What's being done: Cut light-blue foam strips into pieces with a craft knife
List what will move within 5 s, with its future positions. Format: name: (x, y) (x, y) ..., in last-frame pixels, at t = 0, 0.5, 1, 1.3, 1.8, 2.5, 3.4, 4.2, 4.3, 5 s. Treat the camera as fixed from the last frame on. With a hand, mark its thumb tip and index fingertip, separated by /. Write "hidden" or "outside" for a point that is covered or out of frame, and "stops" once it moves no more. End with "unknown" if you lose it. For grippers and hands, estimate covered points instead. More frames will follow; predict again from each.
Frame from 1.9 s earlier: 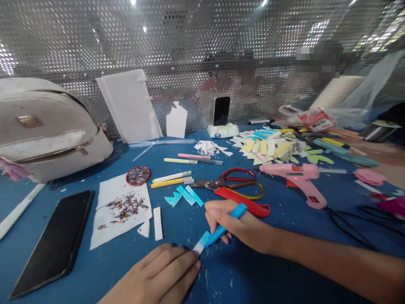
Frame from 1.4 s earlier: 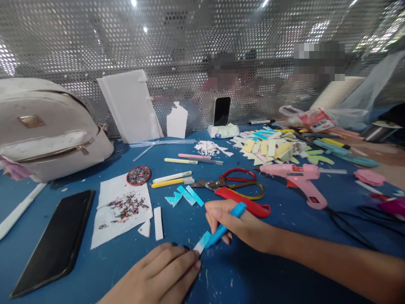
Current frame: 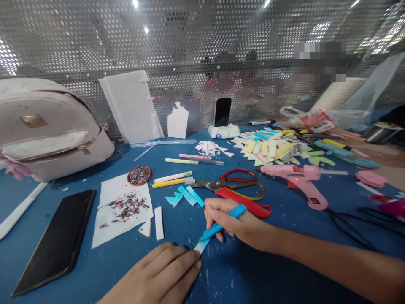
right hand: (204, 211)/(213, 233) (207, 209)/(217, 237) (204, 215)/(214, 235) (203, 216)/(215, 234) (204, 213)/(213, 233) (205, 212)/(214, 235) (205, 210)/(215, 235) (206, 209)/(215, 234) (206, 208)/(214, 234) (210, 199)/(217, 227)

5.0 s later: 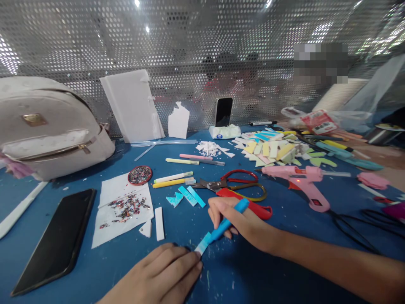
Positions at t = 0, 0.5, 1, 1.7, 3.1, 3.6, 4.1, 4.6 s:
blue marker pen: (228, 220) (224, 217) (228, 220) (227, 221) (227, 229) (223, 227) (226, 229) (223, 226)
white foam strip with light-blue end: (204, 243) (211, 254) (209, 255) (206, 251) (203, 244) stops
left hand: (186, 294)/(203, 267) (190, 292)/(204, 270) (187, 291)/(201, 268) (190, 289)/(202, 267) (189, 285)/(202, 266) (189, 289)/(202, 265) stops
right hand: (211, 199)/(219, 228) (205, 217)/(198, 211) (210, 212)/(204, 223) (211, 210)/(206, 219) (203, 222)/(215, 238) stops

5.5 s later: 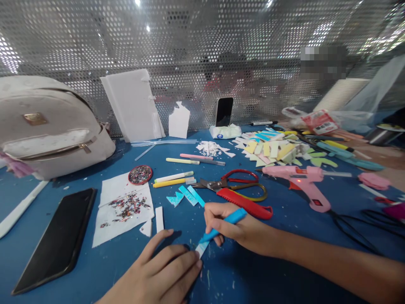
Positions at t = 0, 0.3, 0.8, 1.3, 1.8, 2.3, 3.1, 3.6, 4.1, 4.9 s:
blue marker pen: (223, 225) (226, 227) (228, 230) (226, 229) (228, 237) (227, 227) (229, 231) (228, 231) (230, 236) (246, 221)
white foam strip with light-blue end: (204, 245) (212, 255) (212, 255) (212, 255) (212, 255) (212, 255) (213, 259) (213, 260) (213, 260) (207, 253)
left hand: (196, 287)/(204, 265) (195, 288)/(203, 265) (194, 290)/(202, 267) (193, 284)/(202, 266) (197, 285)/(204, 265) (195, 284)/(203, 266) (195, 284)/(203, 266) (197, 285)/(204, 265) (196, 286)/(203, 266) (189, 280)/(204, 265)
right hand: (205, 221)/(214, 236) (205, 219)/(214, 236) (206, 222)/(217, 242) (205, 226)/(218, 246) (205, 225)/(218, 245) (205, 221)/(217, 242) (205, 223)/(217, 244) (206, 225)/(219, 246) (206, 227)/(220, 249) (214, 211)/(218, 221)

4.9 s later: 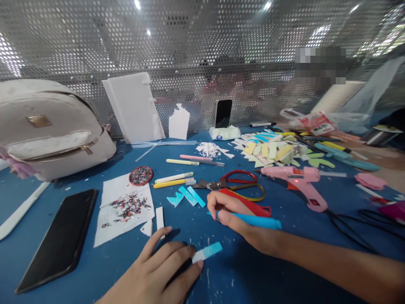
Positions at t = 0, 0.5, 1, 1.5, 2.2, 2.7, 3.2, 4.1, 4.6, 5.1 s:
blue marker pen: (244, 220) (230, 216) (211, 217) (212, 218) (212, 218) (211, 219) (211, 218) (208, 218) (209, 215) (208, 218)
white foam strip with light-blue end: (207, 252) (196, 238) stops
left hand: (189, 278)/(204, 264) (186, 277)/(198, 252) (188, 274)/(195, 251) (192, 272)/(196, 249) (188, 268)/(196, 249) stops
right hand: (213, 211)/(217, 221) (201, 209)/(214, 223) (186, 212)/(206, 221) (187, 211)/(208, 218) (187, 214)/(208, 221) (188, 215)/(207, 222) (188, 213)/(207, 220) stops

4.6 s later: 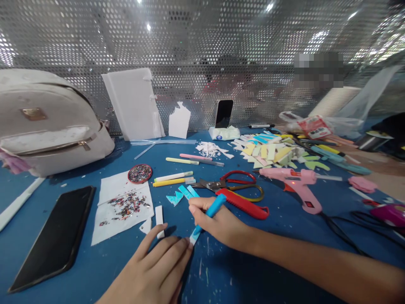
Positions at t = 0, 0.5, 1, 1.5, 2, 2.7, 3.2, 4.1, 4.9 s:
blue marker pen: (209, 215) (209, 218) (208, 217) (208, 216) (209, 215) (208, 216) (212, 213) (216, 206) (217, 215)
left hand: (187, 268)/(196, 247) (186, 269)/(196, 249) (187, 269)/(197, 249) (187, 269)/(196, 250) (186, 266)/(196, 249) (186, 266)/(195, 248) (186, 262)/(194, 248) (187, 264)/(194, 248) (181, 260)/(195, 248)
right hand: (189, 209)/(206, 219) (188, 210)/(206, 220) (187, 211)/(205, 220) (187, 212)/(205, 220) (188, 210)/(205, 220) (188, 208)/(205, 219) (189, 206)/(207, 218) (193, 198)/(205, 213) (193, 216)/(213, 219)

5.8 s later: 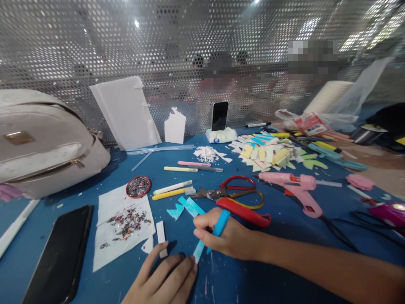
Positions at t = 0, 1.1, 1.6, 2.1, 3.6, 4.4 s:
blue marker pen: (218, 230) (222, 228) (225, 245) (224, 257) (225, 254) (222, 249)
white foam strip with light-blue end: (199, 250) (205, 256) (201, 255) stops
right hand: (192, 232)/(214, 235) (195, 227)/(197, 226) (202, 239)/(215, 244) (201, 251)/(217, 252) (201, 249)/(218, 251) (200, 245)/(217, 248)

